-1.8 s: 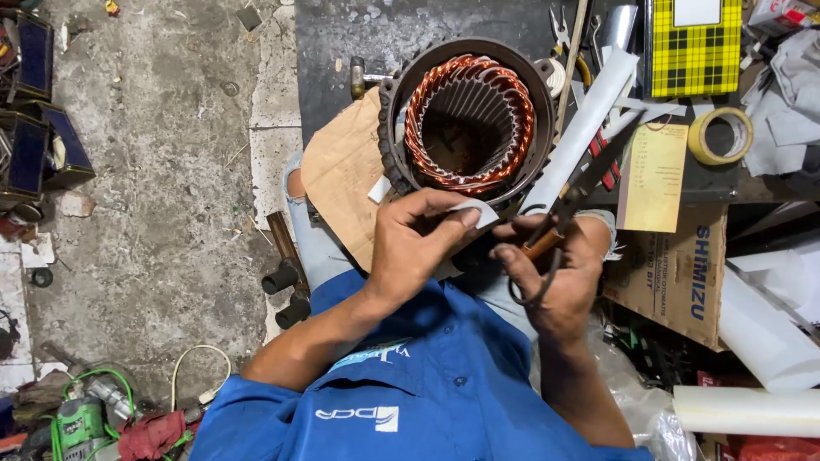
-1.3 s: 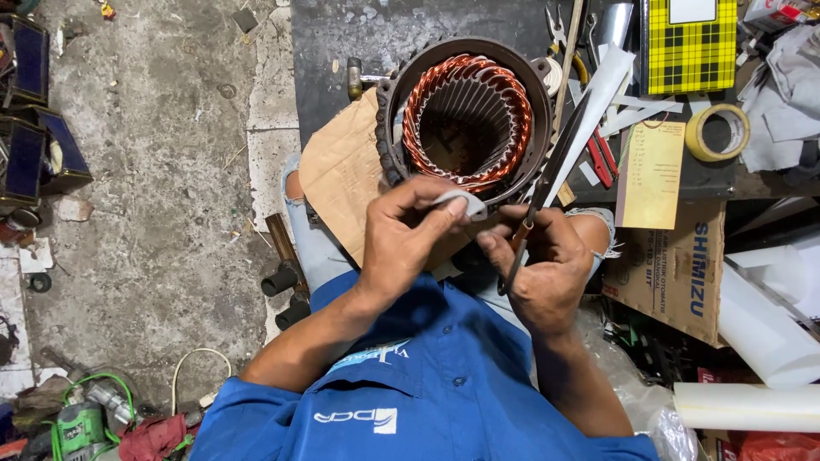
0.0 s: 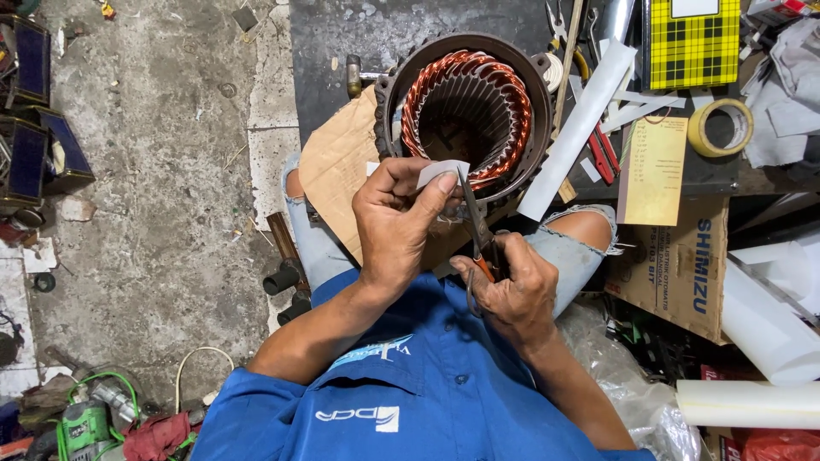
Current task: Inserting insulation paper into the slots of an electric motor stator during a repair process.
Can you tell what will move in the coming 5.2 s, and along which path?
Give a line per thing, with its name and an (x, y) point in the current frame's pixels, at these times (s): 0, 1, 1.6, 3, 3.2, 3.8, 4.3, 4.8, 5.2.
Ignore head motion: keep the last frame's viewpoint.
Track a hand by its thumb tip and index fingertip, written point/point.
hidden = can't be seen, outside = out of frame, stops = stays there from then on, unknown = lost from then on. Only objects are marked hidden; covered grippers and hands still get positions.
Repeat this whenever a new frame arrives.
small white insulation paper piece: (443, 173) (443, 177) (442, 179) (450, 185) (451, 189) (451, 189) (451, 192) (453, 202) (453, 203)
left hand: (450, 179)/(435, 167) (452, 181)/(436, 171) (453, 182)/(437, 172) (450, 190)/(450, 178) (455, 195)/(456, 183) (449, 194)/(452, 176) (452, 195)/(453, 183) (451, 204)/(454, 191) (450, 201)/(454, 190)
right hand: (455, 253)/(487, 257) (450, 256)/(479, 257) (448, 254)/(482, 257) (467, 263)/(497, 260) (469, 265)/(502, 260) stops

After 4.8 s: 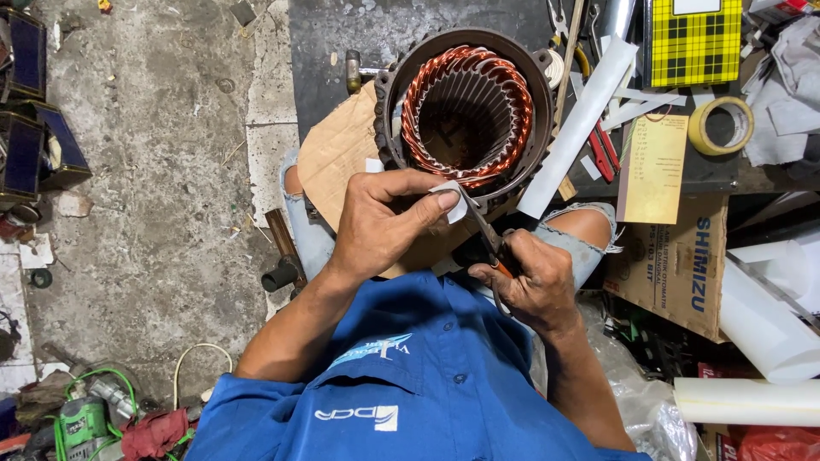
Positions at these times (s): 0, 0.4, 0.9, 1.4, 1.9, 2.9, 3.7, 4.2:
scissors with orange handle: (489, 238) (489, 238) (488, 240) (486, 243) (483, 246) (475, 259) (545, 193) (562, 192)
small white insulation paper piece: (452, 199) (452, 200) (453, 207) (445, 218) (439, 227) (422, 244) (471, 200) (477, 208)
left hand: (450, 201)/(453, 187) (450, 198)/(453, 187) (451, 203)/(455, 194) (447, 209)/(452, 205) (439, 222)/(446, 220) (421, 236)/(437, 240) (485, 215)/(481, 184) (477, 216)/(476, 181)
right hand: (471, 267)/(503, 262) (471, 267)/(501, 260) (473, 268)/(501, 262) (470, 273)/(498, 265) (468, 275)/(497, 268) (462, 290)/(492, 279) (481, 219)/(498, 209) (498, 209)/(516, 198)

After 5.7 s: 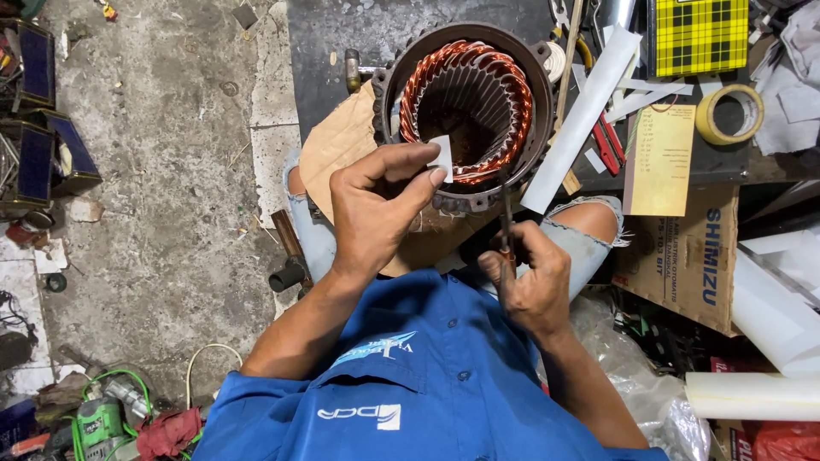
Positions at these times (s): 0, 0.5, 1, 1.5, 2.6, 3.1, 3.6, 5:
scissors with orange handle: (506, 230) (478, 230) (478, 229) (478, 228) (479, 231) (478, 231) (479, 231) (583, 221)
small white insulation paper piece: (441, 158) (443, 157) (441, 157) (438, 156) (440, 171) (446, 181) (452, 193) (438, 167)
left hand: (442, 177)/(433, 152) (443, 179)/(432, 154) (444, 180)/(430, 154) (443, 182)/(428, 155) (430, 164)/(433, 155) (439, 172)/(441, 163) (442, 180)/(445, 173) (442, 177)/(429, 133)
right hand: (477, 251)/(495, 242) (453, 250)/(484, 249) (456, 249)/(487, 251) (456, 244)/(487, 252) (458, 247)/(489, 255) (459, 247)/(489, 254) (457, 245)/(490, 253) (577, 245)/(536, 230)

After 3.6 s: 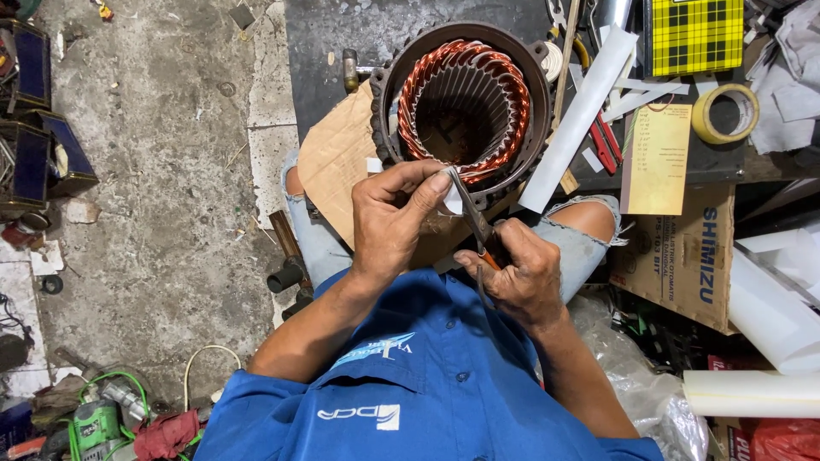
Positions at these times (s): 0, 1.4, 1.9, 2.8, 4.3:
scissors with orange handle: (479, 230) (583, 221) (536, 206) (547, 185) (482, 218)
small white insulation paper piece: (452, 192) (439, 167) (473, 211) (482, 194) (444, 167)
left hand: (442, 179)/(445, 172) (442, 176)/(429, 132) (474, 219)/(490, 192) (491, 201)/(485, 174) (457, 173)/(444, 160)
right hand: (457, 245)/(490, 252) (577, 244)/(537, 230) (486, 220)/(509, 206) (490, 213)/(503, 202) (456, 235)/(497, 243)

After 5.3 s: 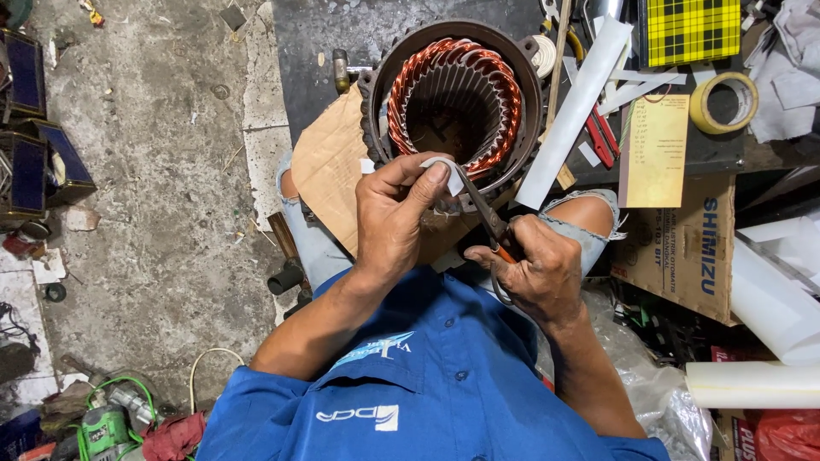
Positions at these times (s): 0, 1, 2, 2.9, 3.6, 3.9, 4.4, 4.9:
scissors with orange handle: (491, 223) (499, 227) (558, 159) hidden hidden hidden hidden hidden
small white insulation paper piece: (447, 173) (458, 188) (465, 123) (484, 138) (491, 154) (492, 154) (492, 155) (494, 148)
left hand: (444, 169)/(447, 157) (456, 185)/(461, 175) (455, 115)/(459, 110) (472, 133)/(480, 124) (484, 74)/outside (504, 83)/(497, 10) (504, 79)/(494, 21) (474, 73)/(501, 10)
right hand: (469, 246)/(508, 252) (478, 250)/(518, 256) (553, 180)/(574, 184) (495, 139)/(493, 119) (500, 162)/(502, 151) (502, 161)/(504, 150) (501, 163)/(503, 152) (505, 157)/(505, 147)

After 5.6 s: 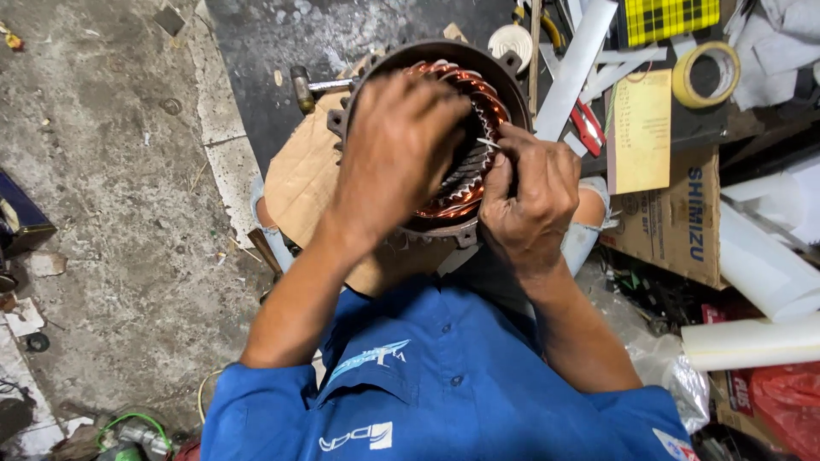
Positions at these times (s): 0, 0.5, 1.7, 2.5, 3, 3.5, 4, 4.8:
small white insulation paper piece: (489, 143) (492, 149) (508, 120) (489, 118) hidden hidden hidden hidden
left hand: (460, 133)/(463, 101) (458, 165)/(462, 108) (460, 171)/(469, 105) (453, 172)/(465, 107) (448, 172)/(456, 110) (466, 95)/(473, 101) (490, 115)/(495, 106) (491, 114)/(495, 102)
right hand: (505, 152)/(504, 140) (503, 162)/(503, 155) (520, 130)/(521, 119) (497, 122)/(502, 119) (501, 130)/(498, 117) (511, 129)/(506, 107) (520, 129)/(516, 111) (497, 145)/(498, 117)

